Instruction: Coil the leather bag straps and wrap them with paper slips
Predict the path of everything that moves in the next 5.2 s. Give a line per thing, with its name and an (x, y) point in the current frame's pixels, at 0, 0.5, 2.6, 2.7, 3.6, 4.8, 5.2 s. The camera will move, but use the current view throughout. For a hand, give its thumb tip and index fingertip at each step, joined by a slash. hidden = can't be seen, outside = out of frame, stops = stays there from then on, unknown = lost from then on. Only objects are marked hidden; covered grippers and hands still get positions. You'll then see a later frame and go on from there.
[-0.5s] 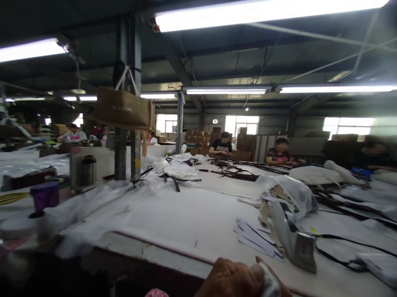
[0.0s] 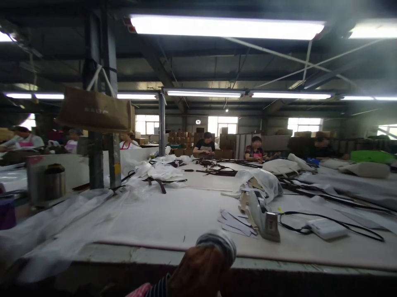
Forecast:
plastic-sleeved leather strap: (218, 245) (203, 273) (184, 242) (185, 242) (189, 233) (194, 220) (203, 208)
left hand: (224, 263)/(221, 258) (200, 265)/(191, 295) (175, 223)/(181, 234) (174, 224)/(180, 232) (183, 241)/(187, 238) (195, 224)/(193, 227) (203, 199)/(204, 203)

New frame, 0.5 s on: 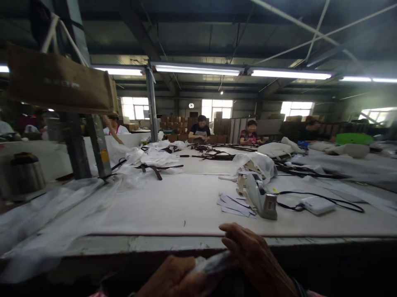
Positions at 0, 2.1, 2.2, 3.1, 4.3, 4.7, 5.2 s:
plastic-sleeved leather strap: (210, 266) (185, 232) (187, 232) (189, 220) (194, 207) (203, 194) (200, 193)
left hand: (208, 260)/(198, 290) (175, 214)/(181, 224) (173, 215)/(180, 222) (183, 228)/(187, 225) (195, 211)/(193, 213) (202, 185)/(203, 189) (198, 185)/(200, 186)
right hand: (225, 247)/(220, 234) (189, 233)/(185, 234) unknown

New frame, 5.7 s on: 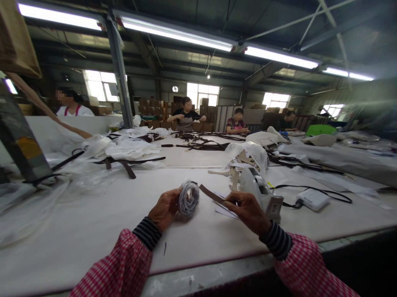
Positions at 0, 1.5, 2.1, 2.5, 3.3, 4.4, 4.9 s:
plastic-sleeved leather strap: (189, 199) (188, 198) (176, 211) (187, 213) (183, 216) outside outside
white paper slip: (213, 196) (191, 216) (188, 217) hidden hidden hidden hidden
left hand: (186, 188)/(190, 189) (191, 203)/(187, 206) (184, 201)/(181, 209) (189, 223)/(188, 225) (185, 227)/(186, 201) outside unknown
right hand: (224, 202)/(225, 209) (199, 210)/(196, 216) (198, 216)/(187, 211) (190, 227)/(189, 233) (186, 221)/(186, 222) outside outside

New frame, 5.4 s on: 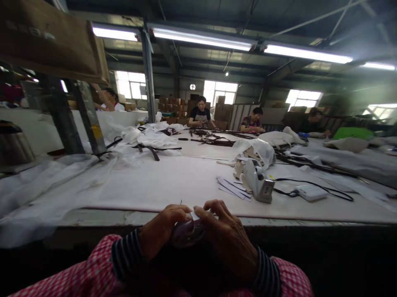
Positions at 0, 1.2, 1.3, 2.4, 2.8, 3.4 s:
plastic-sleeved leather strap: (187, 233) (195, 191) (194, 190) (199, 199) (196, 201) (194, 210)
white paper slip: (194, 216) (194, 196) (194, 195) (203, 196) (201, 197) (196, 198)
piece of clear tape: hidden hidden (272, 175) (216, 196) (204, 198) hidden
left hand: (190, 214)/(192, 213) (194, 197)/(193, 196) (194, 197)/(192, 195) (204, 198)/(200, 198) (202, 199)/(198, 201) (196, 196)/(193, 201)
right hand: (208, 222)/(193, 208) (270, 176)/(271, 179) (271, 175)/(273, 179) (216, 199)/(220, 211) (205, 197)/(210, 210) (198, 199)/(201, 213)

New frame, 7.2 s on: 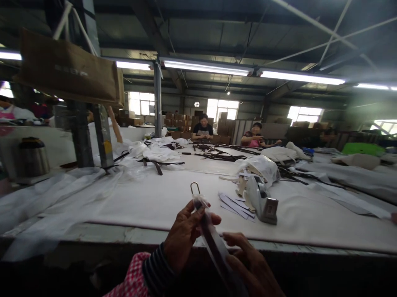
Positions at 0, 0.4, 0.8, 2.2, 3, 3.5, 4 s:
plastic-sleeved leather strap: (208, 231) (199, 233) (200, 251) (214, 254) (207, 190) (220, 227) (197, 177)
left hand: (206, 206)/(208, 206) (189, 204)/(190, 211) (198, 253)/(191, 272) (213, 261)/(204, 262) (211, 174)/(217, 177) (223, 228)/(214, 248) (197, 159)/(208, 164)

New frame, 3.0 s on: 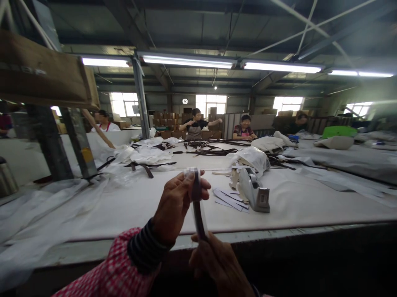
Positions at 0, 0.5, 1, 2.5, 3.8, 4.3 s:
plastic-sleeved leather strap: (195, 190) (211, 227) (183, 178) (186, 188) (200, 232) (191, 209)
left hand: (197, 173)/(204, 175) (214, 228)/(205, 250) (179, 158)/(192, 162) (185, 171)/(196, 174) (203, 231)/(190, 247) (185, 188)/(175, 229)
right hand: (203, 242)/(192, 241) (225, 197)/(222, 199) (190, 232)/(181, 234) (191, 214)/(184, 220) (210, 213)/(200, 217) (197, 226)/(195, 208)

